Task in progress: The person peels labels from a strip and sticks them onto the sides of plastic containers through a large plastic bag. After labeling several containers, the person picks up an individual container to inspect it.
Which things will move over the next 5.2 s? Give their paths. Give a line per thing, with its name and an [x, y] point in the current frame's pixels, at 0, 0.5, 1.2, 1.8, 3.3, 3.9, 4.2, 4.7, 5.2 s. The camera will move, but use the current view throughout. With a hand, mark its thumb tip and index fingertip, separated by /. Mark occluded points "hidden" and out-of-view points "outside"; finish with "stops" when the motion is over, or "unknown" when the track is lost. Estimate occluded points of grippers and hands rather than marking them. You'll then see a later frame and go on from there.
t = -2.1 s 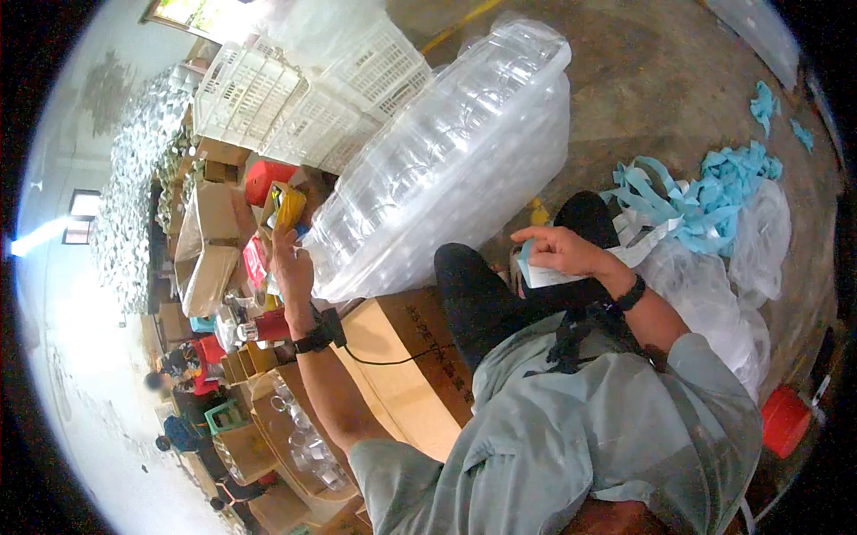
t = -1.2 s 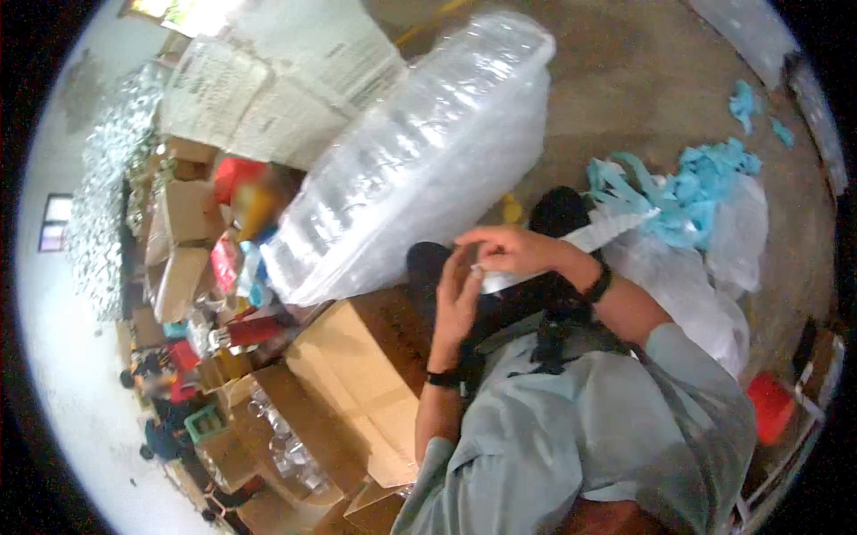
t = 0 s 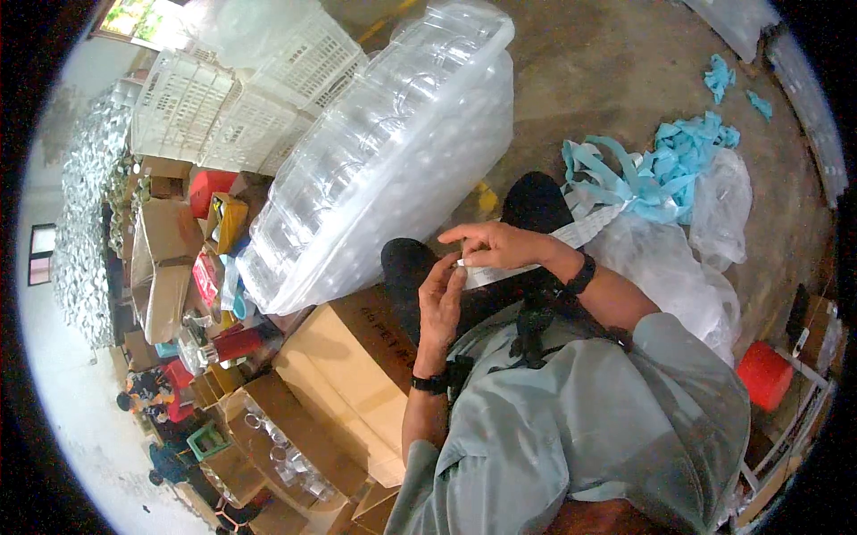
strip of white labels on blue backing: [489, 276] [477, 246] [501, 255] [495, 254] [484, 246] [517, 240] [518, 241] [498, 248] [451, 262]
white label: [465, 267] [348, 273] [258, 223] hidden hidden hidden hidden hidden [285, 205]
white label: hidden hidden hidden [485, 256] [413, 261] [274, 183] [292, 164] [310, 167] [310, 167]
left hand: [461, 268]/[460, 253] [326, 278]/[308, 256] [248, 218]/[237, 195] [380, 216]/[368, 195] [399, 259]/[391, 238] [274, 188]/[262, 157] [302, 159]/[283, 134] [451, 233]/[443, 210] [412, 272]/[398, 251]
right hand: [468, 261]/[441, 237] [482, 233]/[457, 207] [490, 236]/[468, 211] [481, 238]/[457, 212] [487, 233]/[460, 206] [507, 224]/[484, 194] [508, 224]/[485, 193] [484, 234]/[459, 202] [468, 254]/[439, 223]

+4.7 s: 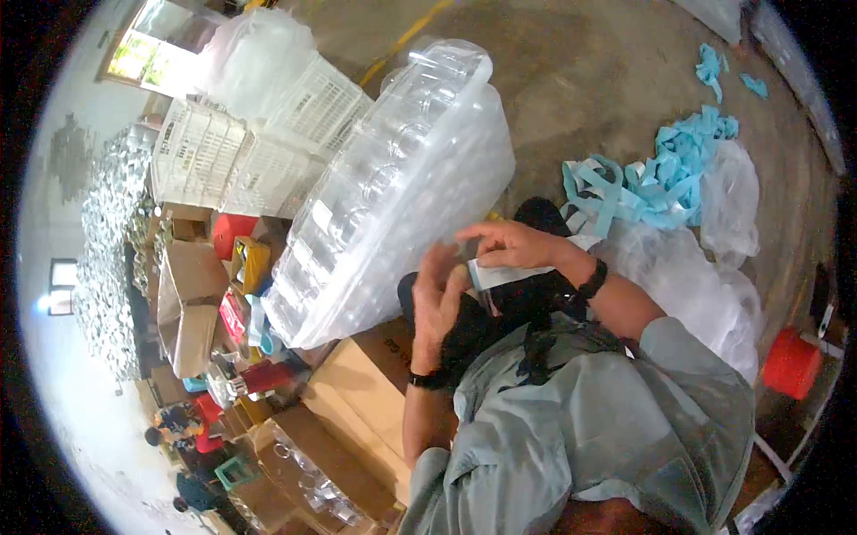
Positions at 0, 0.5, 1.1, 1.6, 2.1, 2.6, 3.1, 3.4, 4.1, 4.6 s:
strip of white labels on blue backing: [497, 276] [455, 292] [487, 293] [492, 243] [516, 258] [513, 266] [477, 287] [456, 290] [497, 292] [514, 237]
white label: hidden [444, 296] [465, 284] [365, 264] [316, 181] [332, 179] [349, 176] stops
white label: hidden hidden hidden hidden hidden hidden hidden [444, 294] [475, 282] [421, 252]
left hand: [452, 266]/[442, 245] [420, 304]/[407, 286] [460, 288]/[460, 274] [346, 267]/[330, 244] [315, 188]/[306, 160] [371, 162]/[351, 141] [454, 284]/[442, 262] [423, 299]/[410, 279] [478, 283]/[477, 267] [406, 251]/[395, 227]
right hand: [482, 264]/[458, 237] [470, 284]/[442, 257] [468, 287]/[442, 259] [503, 232]/[479, 204] [511, 246]/[487, 216] [504, 255]/[482, 227] [467, 276]/[441, 249] [470, 279]/[445, 253] [482, 280]/[457, 256] [520, 229]/[498, 197]

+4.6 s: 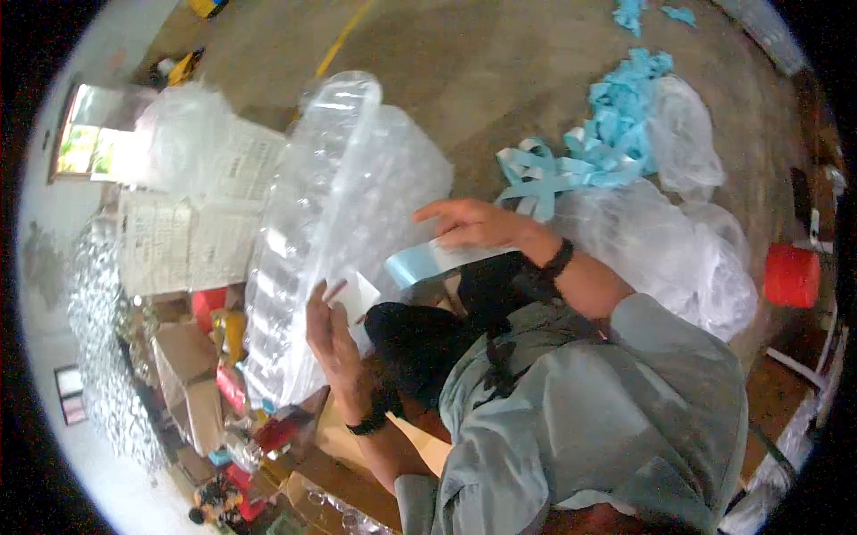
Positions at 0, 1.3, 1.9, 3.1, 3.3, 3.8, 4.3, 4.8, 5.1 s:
strip of white labels on blue backing: [439, 257] [472, 274] [430, 302] [445, 237] [463, 248] [481, 233] [477, 238] [453, 251] [448, 264]
white label: [355, 297] [275, 187] [284, 194] stops
white label: hidden hidden [424, 303] [346, 253] [280, 192] [275, 148] [287, 144] [302, 149] [302, 149]
left hand: [338, 302]/[324, 282] [286, 168]/[261, 160] [403, 299]/[385, 271] [326, 264]/[309, 235] [277, 206]/[261, 173] [276, 151]/[265, 129] [300, 131]/[284, 120] [336, 173]/[311, 141] [345, 178]/[325, 145]
right hand: [443, 248]/[413, 223] [463, 264]/[436, 239] [423, 289]/[389, 268] [453, 223]/[425, 194] [456, 233]/[430, 206] [481, 220]/[458, 193] [472, 227]/[449, 200] [445, 239]/[418, 214] [439, 251]/[411, 226]

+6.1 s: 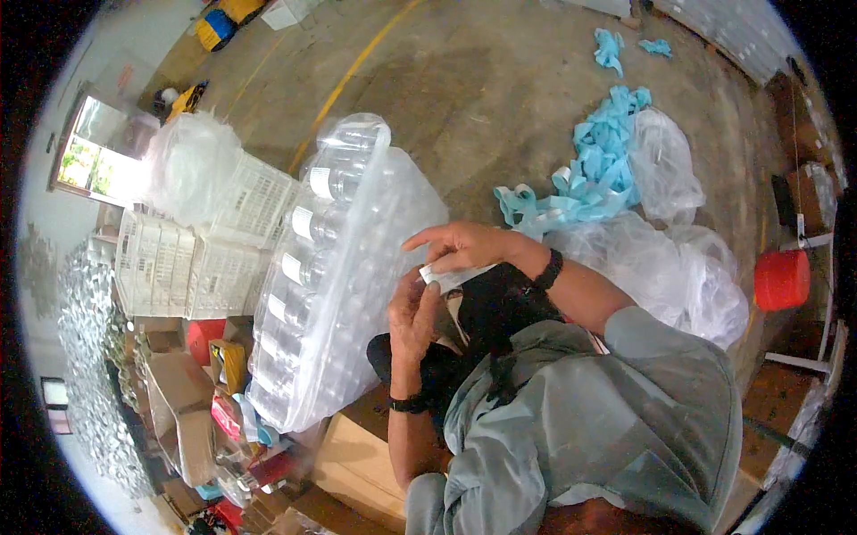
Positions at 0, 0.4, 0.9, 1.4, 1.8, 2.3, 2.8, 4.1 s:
strip of white labels on blue backing: [455, 278] [457, 277] [455, 262] [438, 200] [406, 191] [397, 190] [418, 198] [371, 197]
white label: [430, 274] [429, 271] [416, 273] [304, 161] [315, 155] [328, 147] [341, 141] [314, 184]
left hand: [430, 283]/[423, 268] [433, 274]/[435, 261] [413, 270]/[415, 258] [307, 161]/[294, 139] [315, 147]/[302, 124] [356, 121]/[325, 106] [381, 194]/[356, 174] [321, 272]/[319, 256]
right hand: [436, 270]/[405, 246] [440, 266]/[409, 243] [453, 247]/[426, 223] [411, 167]/[394, 148] [382, 164]/[368, 143] [372, 170]/[356, 153] [361, 166]/[352, 154] [340, 168]/[331, 154]

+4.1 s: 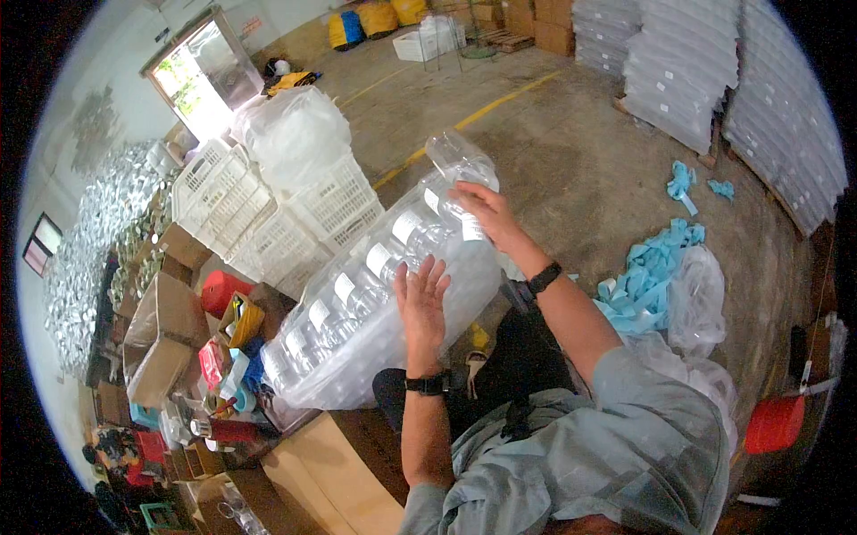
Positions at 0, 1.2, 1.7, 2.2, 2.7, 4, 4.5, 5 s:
strip of white labels on blue backing: [474, 230] [543, 292] [441, 387] [432, 433] [428, 441] [460, 412] [465, 410] [456, 413]
bunch of three clear plastic jars: [442, 198] [420, 236] [335, 326] [298, 522] outside hidden hidden hidden
bunch of three clear plastic jars: [335, 325] [335, 325] [335, 325] [335, 325] [335, 325] [335, 325] [325, 303] [294, 288]
left hand: [412, 269]/[408, 258] [449, 280]/[409, 259] [365, 333]/[332, 323] [318, 526]/[296, 533] outside [314, 345]/[316, 330] [364, 307]/[321, 297] [311, 324]/[289, 309]
right hand: [462, 197]/[456, 183] [459, 288]/[452, 262] [408, 371]/[384, 349] [399, 430]/[386, 427] [396, 442]/[386, 436] [434, 399]/[424, 385] [437, 400]/[427, 389] [432, 403]/[422, 394]

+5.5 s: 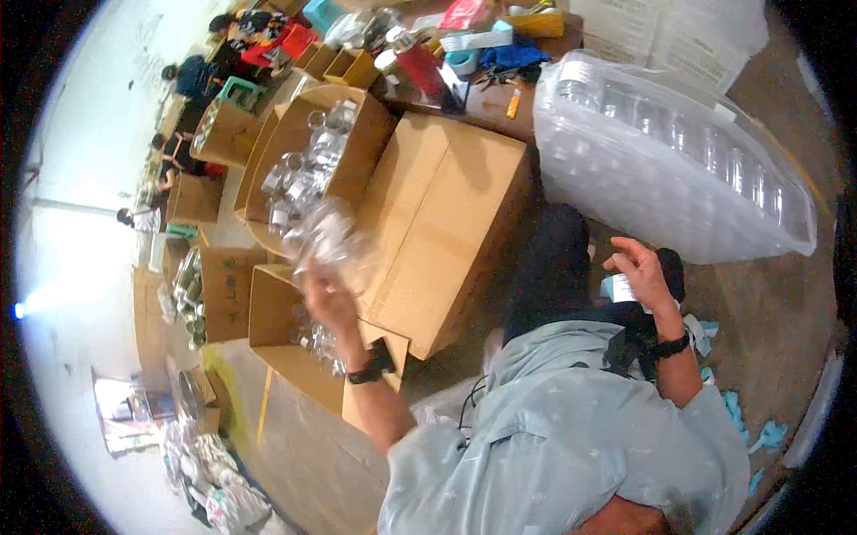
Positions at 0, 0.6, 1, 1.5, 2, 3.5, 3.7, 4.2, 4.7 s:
strip of white labels on blue backing: [620, 288] [614, 288] [629, 301] [633, 287] [648, 203] [582, 198] [575, 191] [564, 200] [618, 228]
large plastic bag of clear jars: [666, 167] [666, 167] [666, 167] [666, 167] [666, 167] [666, 166] [667, 163] [676, 166] [702, 168]
single clear plastic jar: [576, 87] [576, 87] [577, 76] [536, 68] [328, 318] hidden hidden hidden hidden
left hand: [328, 268]/[312, 255] [463, 195]/[439, 167] [575, 89]/[578, 65] [531, 90]/[527, 66] [337, 319]/[333, 314] [553, 75]/[554, 58] [548, 71]/[550, 62] [551, 77]/[555, 82] [553, 105]/[551, 94]
right hand: [615, 255]/[612, 239] [605, 255]/[601, 240] [631, 272]/[629, 257] [629, 252]/[628, 226] [634, 161]/[643, 118] [550, 150]/[555, 115] [545, 141]/[550, 111] [543, 163]/[543, 138] [608, 193]/[604, 164]

